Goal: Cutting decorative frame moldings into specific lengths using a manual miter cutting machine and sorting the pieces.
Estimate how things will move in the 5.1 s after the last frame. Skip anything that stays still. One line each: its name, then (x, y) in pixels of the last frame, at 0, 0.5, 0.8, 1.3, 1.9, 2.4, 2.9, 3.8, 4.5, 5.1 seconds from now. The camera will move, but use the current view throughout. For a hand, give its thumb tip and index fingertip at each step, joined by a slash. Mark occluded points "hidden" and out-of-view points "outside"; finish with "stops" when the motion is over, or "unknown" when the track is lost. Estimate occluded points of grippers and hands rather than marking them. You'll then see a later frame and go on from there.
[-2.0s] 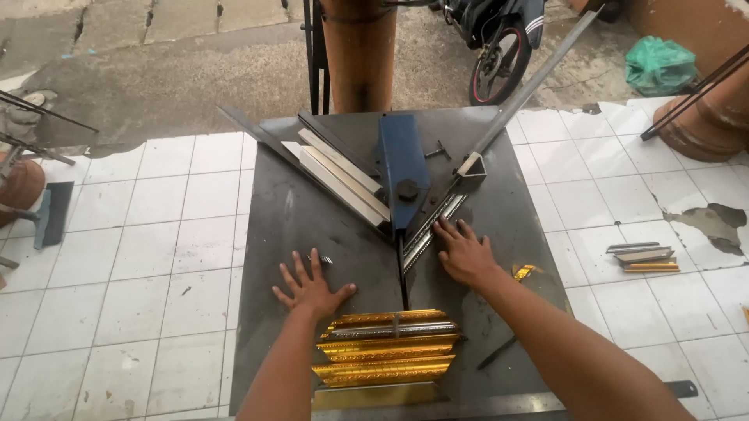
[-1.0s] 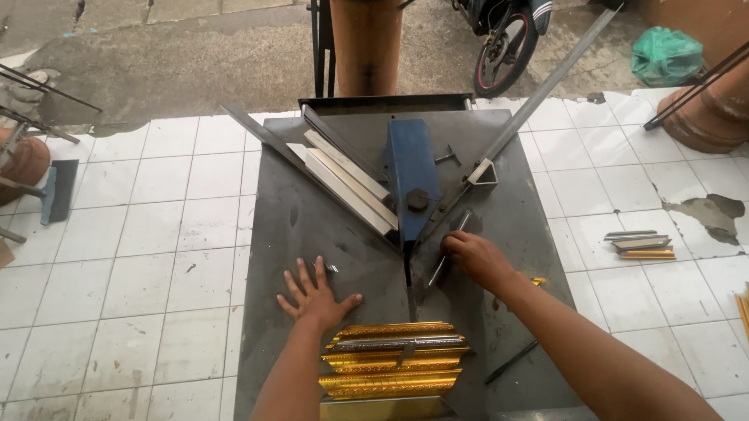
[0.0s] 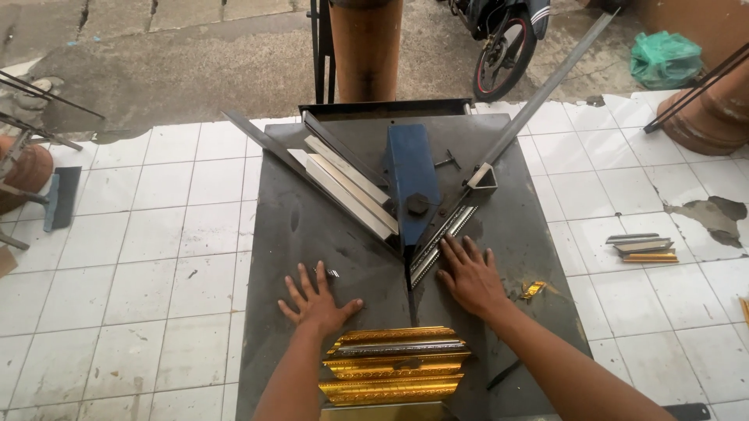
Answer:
silver ornate frame molding: (440, 246) (441, 246) (440, 246) (441, 246) (436, 218) (438, 229) (445, 255) (441, 245) (442, 245) (438, 218)
left hand: (363, 301)/(319, 263) (364, 300)/(319, 263) (363, 301)/(319, 263) (362, 301)/(319, 263) (362, 269)/(319, 234) (364, 280)/(321, 246) (363, 300)/(320, 262) (364, 300)/(321, 262) (364, 301)/(321, 263) (362, 270)/(321, 236)
right hand: (439, 271)/(440, 241) (438, 274)/(439, 242) (438, 274)/(439, 241) (438, 273)/(439, 241) (446, 242)/(436, 216) (447, 253)/(437, 227) (444, 269)/(437, 250) (440, 267)/(437, 242) (442, 273)/(440, 243) (449, 244)/(436, 216)

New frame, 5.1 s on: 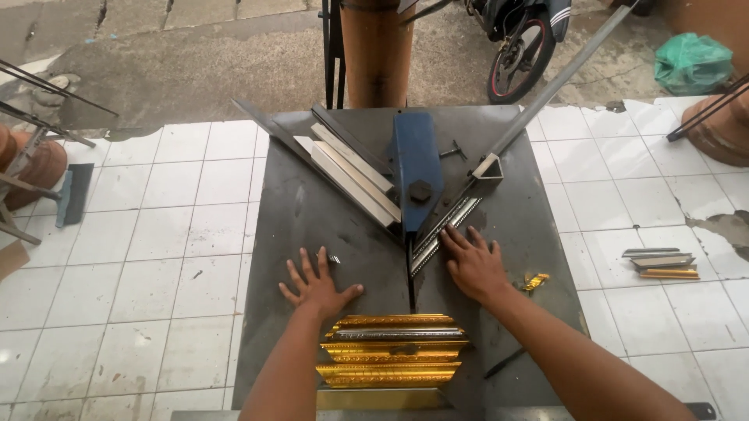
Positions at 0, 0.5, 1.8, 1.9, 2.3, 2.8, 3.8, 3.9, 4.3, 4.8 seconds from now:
silver ornate frame molding: (444, 234) (444, 247) (444, 234) (444, 227) (443, 245) (443, 269) (434, 261) stops
triangular metal stop block: (488, 168) (488, 168) (488, 168) (488, 168) (488, 168) (488, 168) (503, 199) (508, 200) (498, 196) (490, 194)
left hand: (362, 287)/(321, 249) (362, 301)/(321, 260) (364, 285)/(322, 248) (363, 278)/(323, 241) (350, 308)/(321, 260) (493, 266)/(464, 244) (468, 263)/(453, 239) stops
right hand: (454, 262)/(441, 232) (446, 274)/(442, 245) (453, 261)/(443, 232) (453, 252)/(442, 225) (458, 273)/(442, 246) (447, 291)/(451, 258) (464, 187)/(474, 188) (459, 187)/(480, 187) (468, 180)/(491, 176) (477, 169)/(475, 163)

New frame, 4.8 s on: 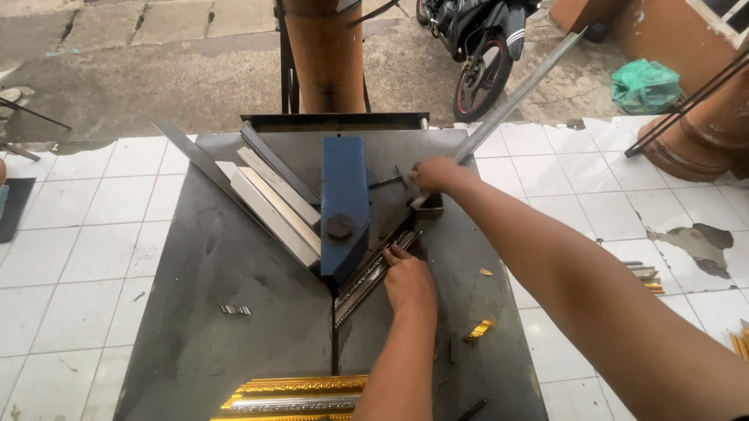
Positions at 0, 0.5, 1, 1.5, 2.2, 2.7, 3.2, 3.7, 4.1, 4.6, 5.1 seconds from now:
silver ornate frame molding: (374, 275) (377, 278) (376, 277) (376, 277) (378, 276) (378, 274) (373, 277) (370, 235) (371, 264) (373, 284) (374, 276)
triangular metal stop block: (426, 203) (414, 218) (404, 221) (406, 222) (413, 216) (405, 209) stops
left hand: (413, 275)/(397, 250) (415, 276)/(398, 250) (419, 269)/(396, 250) (422, 268)/(396, 246) (425, 271)/(398, 251) (403, 287)/(402, 254) (235, 366)/(224, 325) (241, 313)/(229, 276) (237, 350)/(222, 304) (234, 370)/(215, 318) (239, 362)/(225, 311)
right hand: (426, 181)/(424, 175) (395, 193)/(403, 185) (385, 226)/(405, 203) (395, 217)/(407, 205) (410, 201)/(426, 206) (433, 227)/(443, 225) (367, 325)/(363, 287) (378, 268)/(365, 237) (375, 310)/(360, 273) (371, 337)/(359, 291) (383, 323)/(360, 286)

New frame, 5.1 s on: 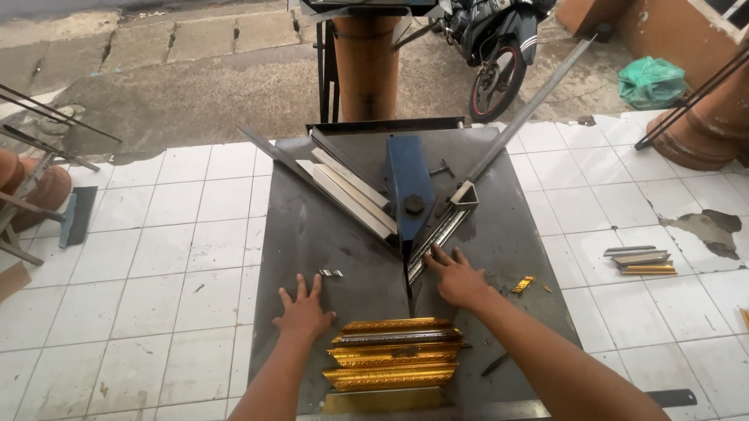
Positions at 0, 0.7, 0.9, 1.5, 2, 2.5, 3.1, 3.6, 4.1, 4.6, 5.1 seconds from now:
silver ornate frame molding: (437, 246) (432, 221) (437, 236) (439, 249) (437, 254) (437, 247) stops
left hand: (334, 316)/(317, 278) (332, 290)/(317, 256) (330, 296)/(317, 299) (448, 266)/(433, 244) (446, 263)/(432, 241) (445, 270)/(432, 245) stops
right hand: (447, 282)/(425, 255) (444, 252)/(421, 234) (451, 268)/(423, 245) (435, 290)/(434, 259) (472, 244)/(466, 249) (442, 198)/(457, 194) (452, 190)/(460, 182) (449, 175)/(444, 170) (447, 197)/(450, 190) (446, 199)/(454, 185) (452, 178)/(461, 178)

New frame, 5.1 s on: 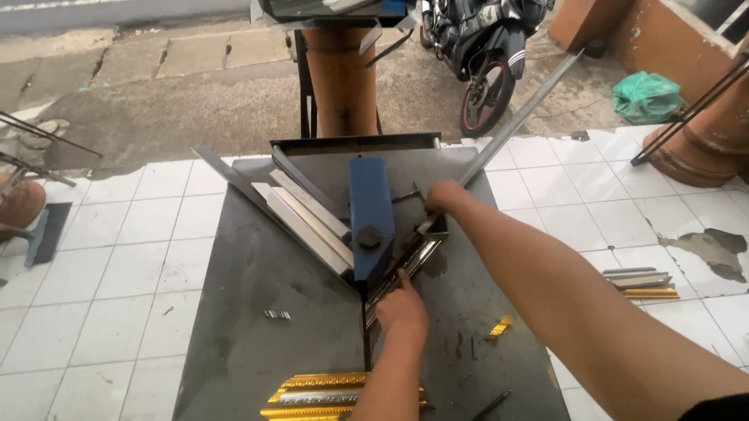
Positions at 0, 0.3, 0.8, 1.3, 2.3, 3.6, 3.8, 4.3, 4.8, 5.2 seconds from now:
silver ornate frame molding: (403, 282) (404, 282) (403, 284) (405, 288) (402, 263) (448, 357) (447, 355) (447, 355) (442, 354) (461, 370)
small gold molding offcut: (500, 327) (500, 327) (500, 327) (500, 327) (500, 327) (500, 327) (500, 327) (521, 382) hidden hidden
left hand: (409, 314)/(399, 274) (407, 316)/(399, 277) (408, 318)/(398, 278) (258, 378)/(260, 379) (262, 359)/(257, 319) (264, 348)/(282, 308) (303, 344)/(303, 340) (405, 385)/(407, 363) (450, 402)/(468, 359) (431, 394)/(456, 366)
right hand: (425, 203)/(436, 202) (428, 212)/(433, 207) (425, 208)/(432, 206) (390, 336)/(389, 302) (413, 302)/(381, 274) (389, 367)/(390, 354) (382, 376)/(378, 364) (522, 366)/(528, 349) outside/(454, 401) (489, 411)/(497, 403)

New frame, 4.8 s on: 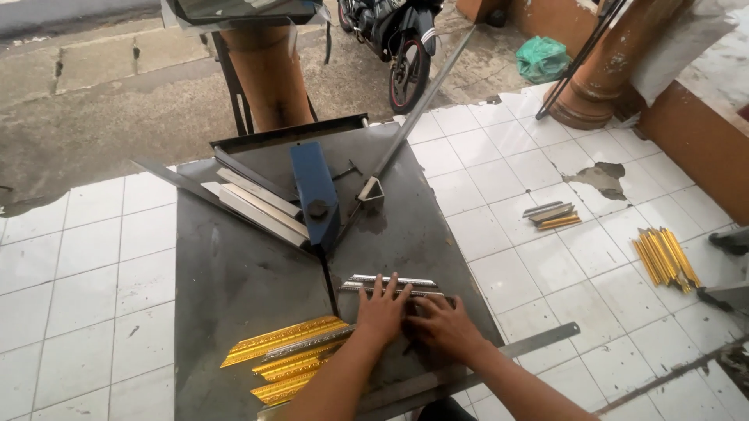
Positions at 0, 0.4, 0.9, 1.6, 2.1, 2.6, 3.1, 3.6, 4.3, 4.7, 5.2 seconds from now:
silver ornate frame molding: (392, 288) (407, 294) (396, 311) (393, 302) stops
gold ornate frame molding: (283, 340) (283, 340) (272, 335) (246, 256) (262, 244) (262, 247) (262, 218) (262, 233) (266, 286) (271, 286) (280, 283)
left hand: (401, 317)/(410, 284) (386, 314)/(401, 290) (267, 327)/(282, 322) (301, 296)/(289, 267) (302, 289)/(291, 253) (302, 290)/(294, 256) (285, 257)/(289, 230) (292, 277)/(291, 242) (285, 290)/(291, 283) (305, 290)/(307, 284) (313, 287)/(320, 282)
right hand: (417, 336)/(405, 318) (430, 316)/(435, 309) (401, 291)/(393, 290) (357, 268)/(366, 244) (359, 268)/(367, 244) (360, 269)/(367, 245) (365, 236)/(361, 219) (362, 255)/(360, 232) (383, 271)/(388, 254) (339, 282)/(343, 286) (351, 265)/(356, 276)

